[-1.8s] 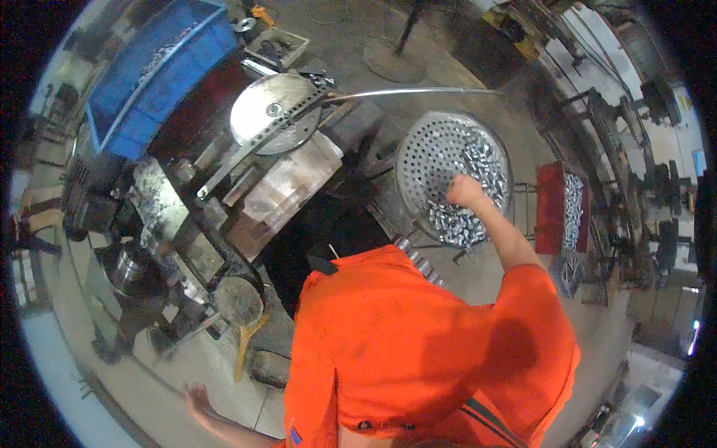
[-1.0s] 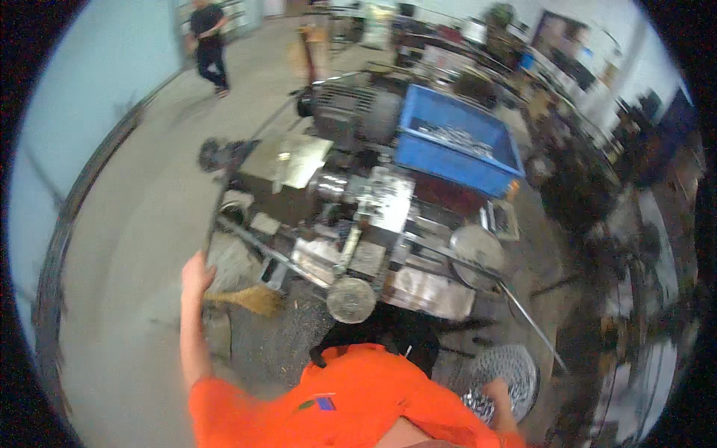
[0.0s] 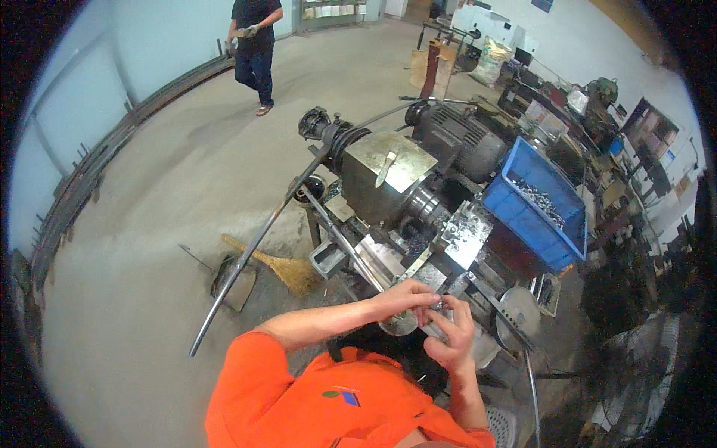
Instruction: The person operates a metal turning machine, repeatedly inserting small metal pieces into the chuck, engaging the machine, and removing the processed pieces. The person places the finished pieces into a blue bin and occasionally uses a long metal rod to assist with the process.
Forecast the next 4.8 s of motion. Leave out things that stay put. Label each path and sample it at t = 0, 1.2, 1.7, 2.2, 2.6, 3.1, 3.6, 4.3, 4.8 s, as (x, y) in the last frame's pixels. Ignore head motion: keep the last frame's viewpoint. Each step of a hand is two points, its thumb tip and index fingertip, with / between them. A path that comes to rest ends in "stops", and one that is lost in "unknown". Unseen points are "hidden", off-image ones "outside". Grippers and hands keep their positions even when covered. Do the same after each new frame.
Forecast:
long curved metal clamping lever: (249, 249) (264, 229) (272, 216) (239, 183) (245, 194) stops
metal feed lever with large disc: (531, 375) (531, 375) (531, 375) (531, 375) (531, 375) (532, 386) (497, 393) (489, 387) (534, 385)
small shiny metal piece: (439, 304) (447, 232) (430, 212) (434, 212) stops
left hand: (437, 297)/(435, 308) (266, 251)/(263, 253) (259, 250)/(248, 246) (209, 200)/(208, 199) (270, 220)/(265, 213) (309, 234)/(306, 231) (321, 207)/(316, 216) (319, 207)/(314, 219) (307, 208)/(307, 218)
right hand: (434, 337)/(431, 311) (449, 241)/(448, 231) (430, 223)/(433, 220) (434, 217)/(440, 221) (473, 262)/(476, 251) (529, 388)/(540, 379) (477, 430)/(479, 430) (463, 426)/(467, 423) (516, 399)/(541, 391)

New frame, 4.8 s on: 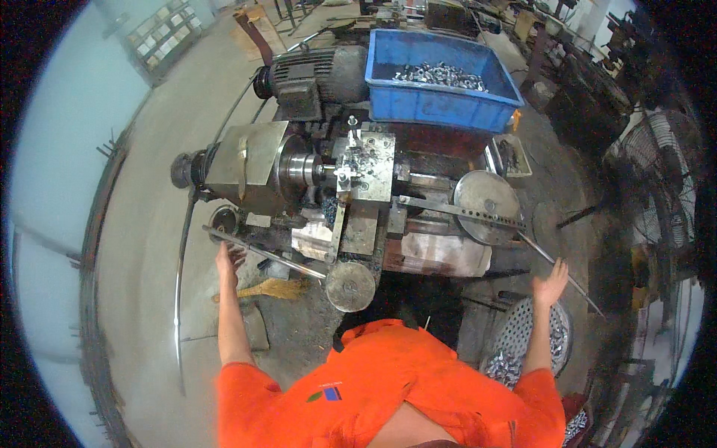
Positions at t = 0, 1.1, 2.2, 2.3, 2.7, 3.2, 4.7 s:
long curved metal clamping lever: (180, 269) (180, 269) (189, 278) (196, 276) (203, 280) (197, 300) hidden
small shiny metal piece: (323, 171) (323, 171) (317, 171) (316, 172) (348, 142) hidden hidden
left hand: (231, 242)/(239, 248) (238, 271)/(238, 264) (196, 306)/(190, 309) (207, 306)/(200, 310) (218, 309)/(208, 308) (247, 189)/(232, 177) (191, 240)/(188, 233)
right hand: (542, 277)/(562, 258) (442, 205)/(435, 185) (323, 188)/(327, 177) (323, 189)/(328, 177) (355, 154)/(355, 140) (448, 210)/(444, 185) (492, 366)/(497, 360)

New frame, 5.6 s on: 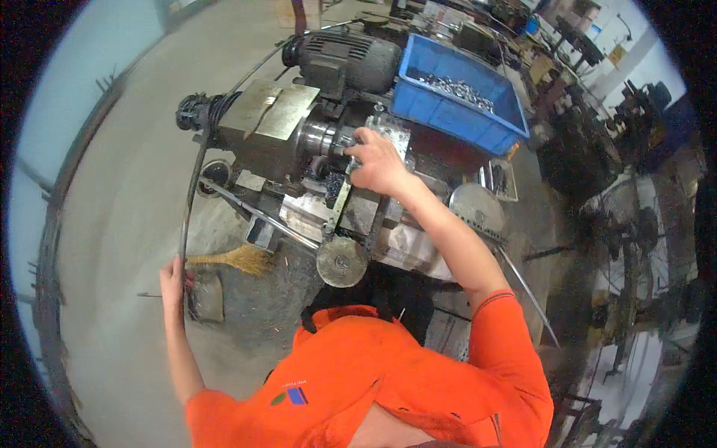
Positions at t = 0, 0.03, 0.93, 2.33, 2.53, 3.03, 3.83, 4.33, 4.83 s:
long curved metal clamping lever: (185, 235) (183, 239) (155, 215) (159, 226) stops
metal feed lever with large disc: (520, 278) (520, 278) (520, 278) (516, 283) (495, 288) (483, 293) (525, 273) (531, 276) (531, 276)
steel tool holder block: (392, 139) (392, 139) (392, 139) (392, 139) (378, 150) (378, 151) (374, 153) (383, 149) (383, 149)
left hand: (176, 257)/(184, 262) (178, 259)/(187, 265) (142, 246)/(140, 246) (220, 212)/(219, 214) (224, 192)/(227, 203) (229, 193)/(231, 201) (235, 193)/(240, 202) (254, 235)/(243, 232) (258, 237)/(247, 234)
right hand: (359, 179)/(352, 159) (351, 171)/(346, 153) (340, 156)/(342, 152) (521, 311)/(528, 308) (495, 332)/(501, 330) (464, 338)/(463, 335) (530, 291)/(547, 277) (464, 318)/(473, 303) (469, 302)/(474, 291)

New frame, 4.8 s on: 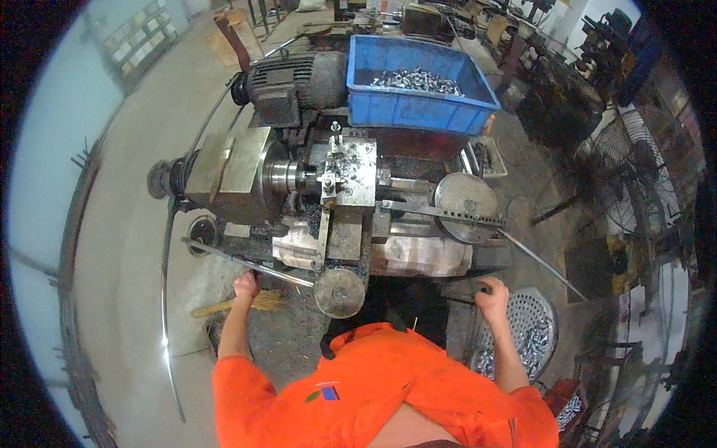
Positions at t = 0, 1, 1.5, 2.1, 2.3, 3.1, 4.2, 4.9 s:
long curved metal clamping lever: (165, 291) (168, 299) (185, 294) (184, 270) (183, 256) (183, 256) (183, 256) (185, 286)
small shiny metal piece: hidden hidden hidden hidden hidden (492, 357) (489, 339) (382, 201)
left hand: (261, 277)/(251, 277) (163, 310)/(174, 321) (198, 315)/(194, 324) (197, 296)/(196, 296) (187, 295)/(189, 295) (181, 294)/(187, 288) (179, 291)/(184, 289) (198, 306)/(185, 300)
right hand: (481, 294)/(483, 281) (306, 190)/(309, 179) (309, 186)/(313, 177) (444, 166)/(440, 139) (516, 236)/(518, 222) (488, 366)/(492, 364) (489, 344)/(490, 346) (390, 219)/(379, 209)

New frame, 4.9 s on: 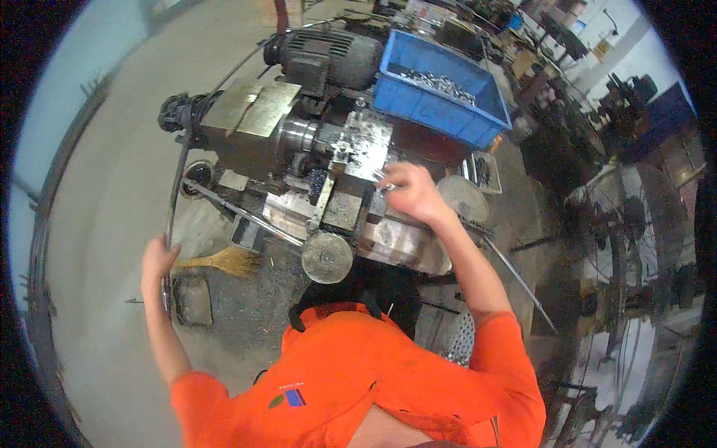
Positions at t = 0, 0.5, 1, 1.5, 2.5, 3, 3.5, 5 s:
long curved metal clamping lever: (170, 222) (169, 235) (167, 235) (137, 215) (144, 229) stops
metal feed lever with large disc: (511, 267) (511, 267) hidden hidden (508, 269) (468, 287) (461, 287) (501, 275)
small shiny metal piece: (384, 183) (325, 142) (320, 137) (336, 137) (318, 143) stops
left hand: (176, 249)/(164, 240) (179, 279)/(169, 276) (174, 274)/(166, 276) (122, 245)/(119, 242) (217, 226)/(213, 222) (215, 190)/(218, 203) (215, 191)/(219, 205) (251, 239)/(239, 241)
right hand: (391, 197)/(383, 186) (329, 154)/(323, 149) (317, 142)/(324, 139) (331, 134)/(335, 132) (516, 293)/(525, 283) (463, 326)/(467, 323) (450, 328)/(451, 325) (500, 291)/(513, 284)

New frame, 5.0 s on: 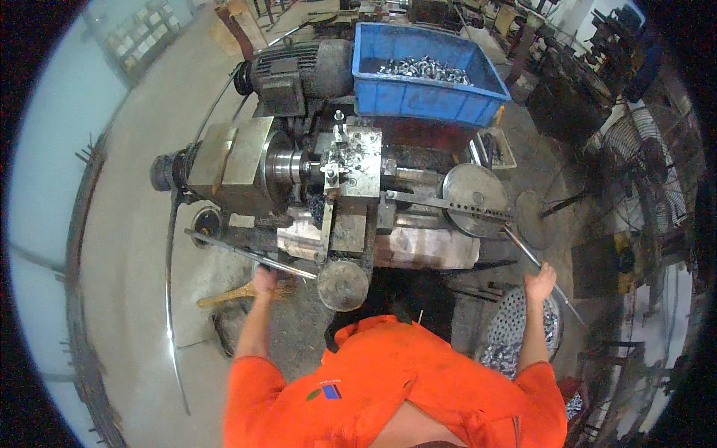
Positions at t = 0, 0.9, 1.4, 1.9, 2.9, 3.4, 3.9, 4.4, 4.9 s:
long curved metal clamping lever: (169, 286) (169, 286) (189, 275) (187, 265) (175, 238) (175, 238) (175, 238) (188, 262) (191, 285)
small shiny metal piece: hidden hidden hidden hidden (504, 350) (501, 349) (498, 346) (496, 259) (314, 161)
left hand: (274, 268)/(264, 272) (152, 303)/(149, 302) (203, 300)/(192, 298) (197, 288)/(198, 287) (182, 282)/(187, 278) (182, 278)/(188, 281) (185, 281)/(191, 275) (202, 286)/(195, 287) (211, 332)/(199, 329)
right hand: (532, 272)/(545, 263) (312, 187)/(311, 178) (323, 172)/(325, 158) (467, 134)/(464, 107) (499, 358)/(503, 356) (496, 357)/(500, 353) (494, 353)/(500, 347) (498, 285)/(496, 265) (329, 184)/(321, 173)

